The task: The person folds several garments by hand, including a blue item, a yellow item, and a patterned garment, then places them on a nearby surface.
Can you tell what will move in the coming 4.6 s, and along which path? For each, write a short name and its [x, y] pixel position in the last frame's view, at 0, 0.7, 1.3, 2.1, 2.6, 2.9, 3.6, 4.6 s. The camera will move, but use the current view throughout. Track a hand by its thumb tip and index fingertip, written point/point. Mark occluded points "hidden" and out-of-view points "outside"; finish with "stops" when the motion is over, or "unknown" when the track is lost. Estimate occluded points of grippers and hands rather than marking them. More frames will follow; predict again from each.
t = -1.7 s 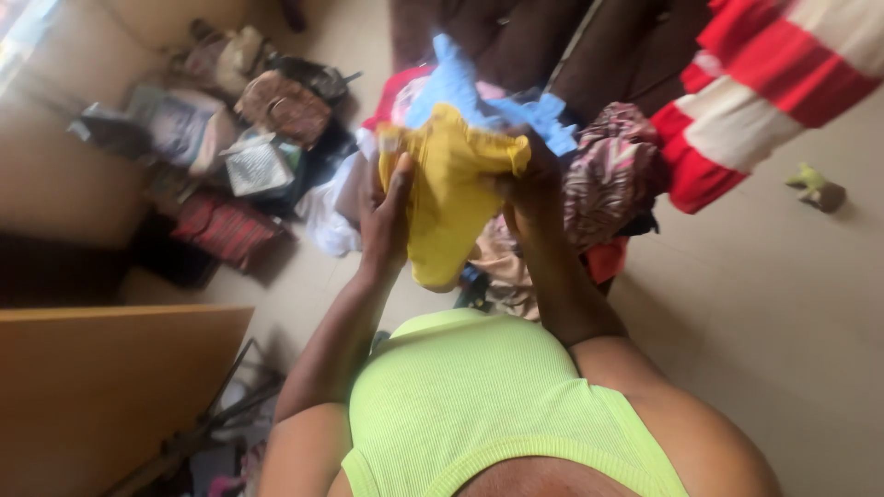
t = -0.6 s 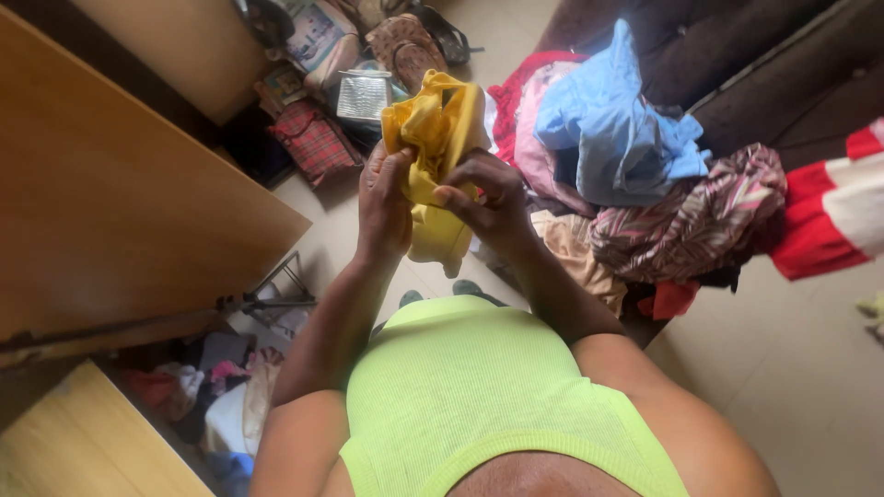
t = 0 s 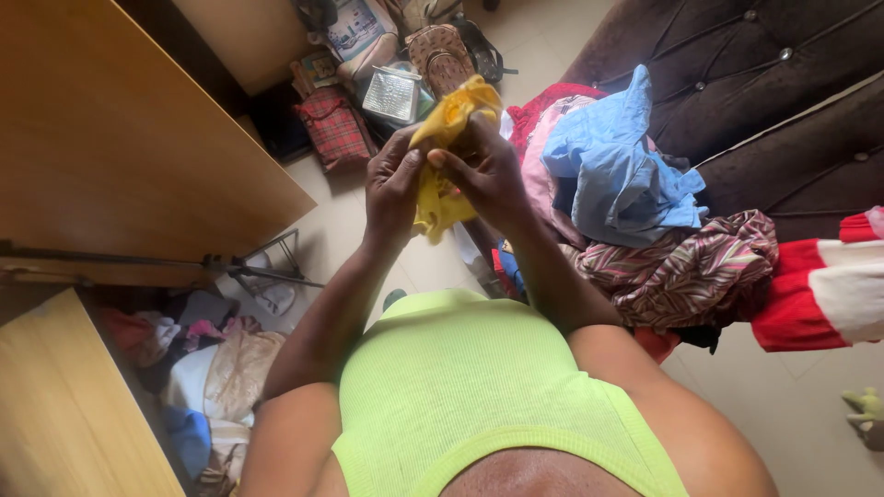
yellow top: [450, 145] [459, 185] [459, 204] [445, 204] [405, 228] [415, 247] [387, 203] [405, 243]
left hand: [419, 149]/[433, 128] [377, 149]/[390, 146] [372, 164]/[388, 166] [370, 203]/[362, 190] [295, 202]/[303, 198] [285, 234]/[300, 234] [374, 190]/[361, 159] [363, 221]/[370, 196]
right hand: [436, 158]/[447, 144] [542, 116]/[539, 106] [526, 189]/[533, 166] [513, 137]/[516, 122] [497, 205]/[486, 170] [536, 185]/[526, 156] [382, 197]/[381, 178] [395, 218]/[391, 190]

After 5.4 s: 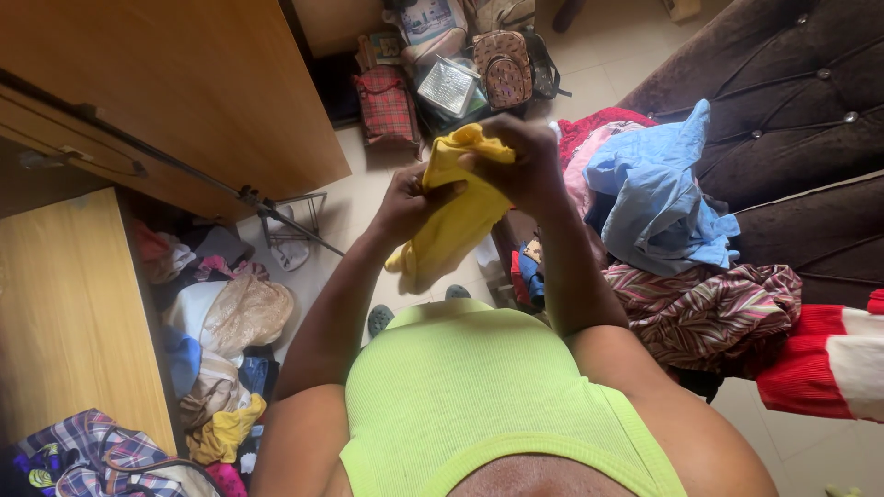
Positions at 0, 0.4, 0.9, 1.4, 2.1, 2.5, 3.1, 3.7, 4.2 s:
yellow top: [453, 204] [454, 174] [450, 146] [445, 178] [436, 202] [470, 171] [462, 192] [463, 161] [487, 135]
left hand: [460, 190]/[464, 178] [439, 161]/[450, 162] [424, 156]/[438, 155] [427, 145]/[413, 122] [430, 149]/[397, 115] [463, 187]/[415, 120] [447, 171]/[445, 151] [394, 125]/[418, 136] [433, 160]/[428, 150]
right hand: [466, 158]/[476, 137] [501, 130]/[493, 84] [477, 155]/[473, 112] [508, 128]/[536, 82] [463, 196]/[446, 133] [489, 169]/[489, 131] [511, 150]/[506, 113] [498, 141]/[487, 125] [519, 123]/[514, 98]

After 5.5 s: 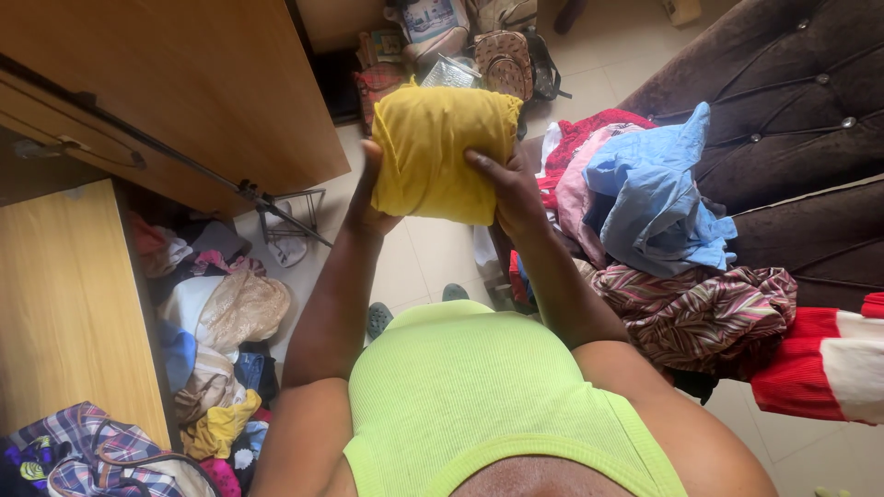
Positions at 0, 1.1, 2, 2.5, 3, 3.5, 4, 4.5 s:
yellow top: [442, 152] [397, 161] [338, 175] [279, 247] [162, 340] outside outside outside
left hand: [364, 144]/[420, 124] [361, 174]/[377, 153] [304, 185]/[306, 168] [253, 281]/[220, 261] [136, 396]/[98, 376] outside outside outside
right hand: [473, 153]/[467, 136] [423, 174]/[428, 135] [362, 140]/[344, 127] [317, 218]/[281, 177] [212, 316]/[171, 266] [25, 461]/outside outside outside

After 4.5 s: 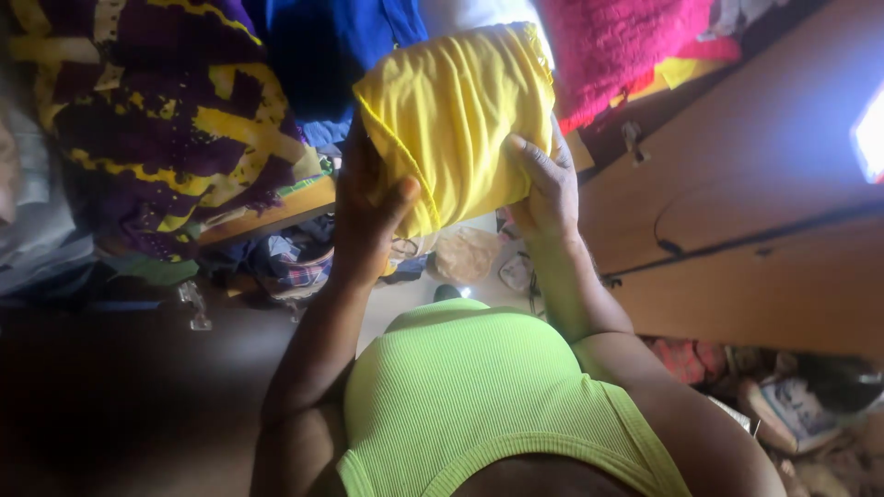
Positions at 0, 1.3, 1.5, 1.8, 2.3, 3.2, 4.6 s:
yellow top: [459, 124] outside outside outside outside outside outside
left hand: [416, 187]/[379, 104] [341, 67]/outside [323, 34]/outside [329, 40]/outside [347, 44]/outside [366, 67]/outside [359, 45]/outside
right hand: [516, 142]/[516, 95] outside outside outside [410, 7]/outside [380, 37]/outside [416, 19]/outside

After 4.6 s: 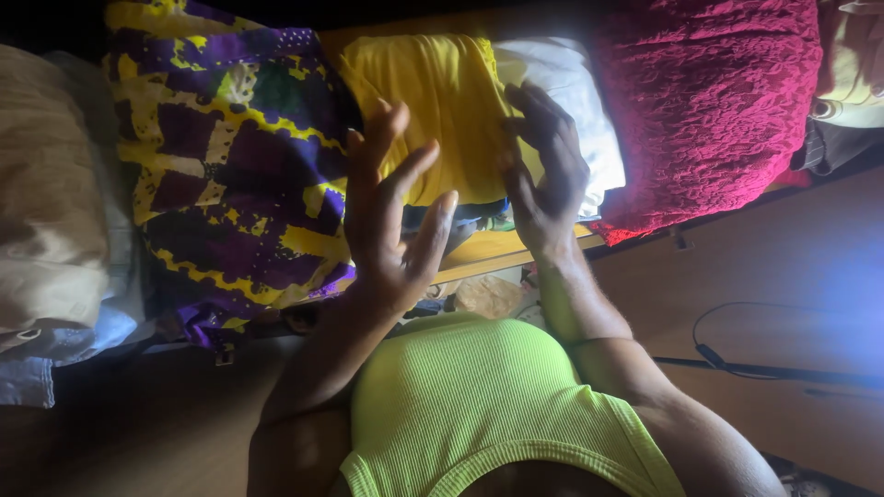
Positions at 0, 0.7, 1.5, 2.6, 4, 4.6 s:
left hand: [450, 190]/[432, 145] [573, 233]/[573, 187] [632, 338]/[664, 304] outside outside outside
right hand: [503, 156]/[503, 121] [593, 213]/[599, 185] [656, 333]/[682, 322] outside outside outside

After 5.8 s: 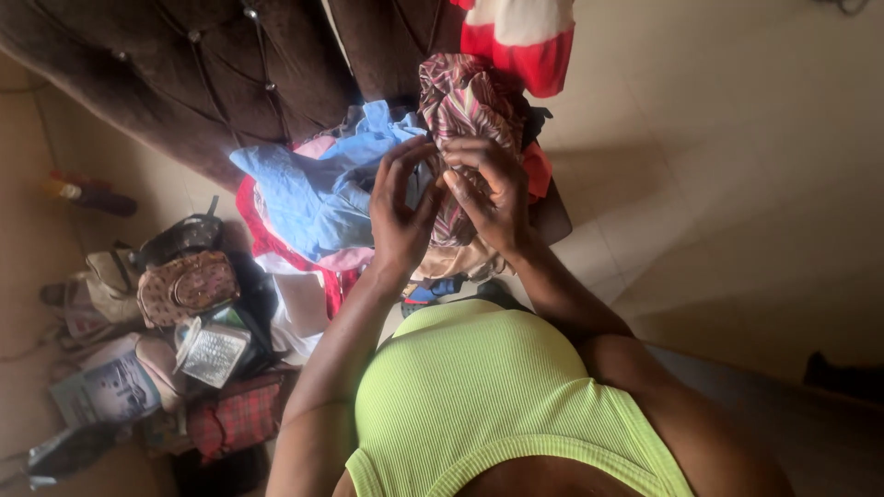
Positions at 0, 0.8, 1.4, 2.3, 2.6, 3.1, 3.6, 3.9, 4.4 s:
pink and brown striped patterned garment: [467, 117] [467, 117] [478, 123] [475, 80] [510, 38] [442, 83] [431, 165] [391, 240] [379, 291]
left hand: [441, 186]/[429, 149] [464, 114]/[450, 81] [480, 86]/[465, 56] [495, 114]/[448, 69] [487, 121]/[465, 74] [442, 119]/[434, 99] [494, 220]/[448, 173] [387, 347]/[390, 283] [395, 404]/[381, 365]
right hand: [449, 175]/[448, 158] [454, 114]/[456, 96] [441, 128]/[441, 84] [510, 60]/[506, 53] [596, 49]/[591, 49] [523, 87]/[518, 65] [484, 160]/[473, 137] [450, 214]/[444, 179] [435, 255]/[420, 229]

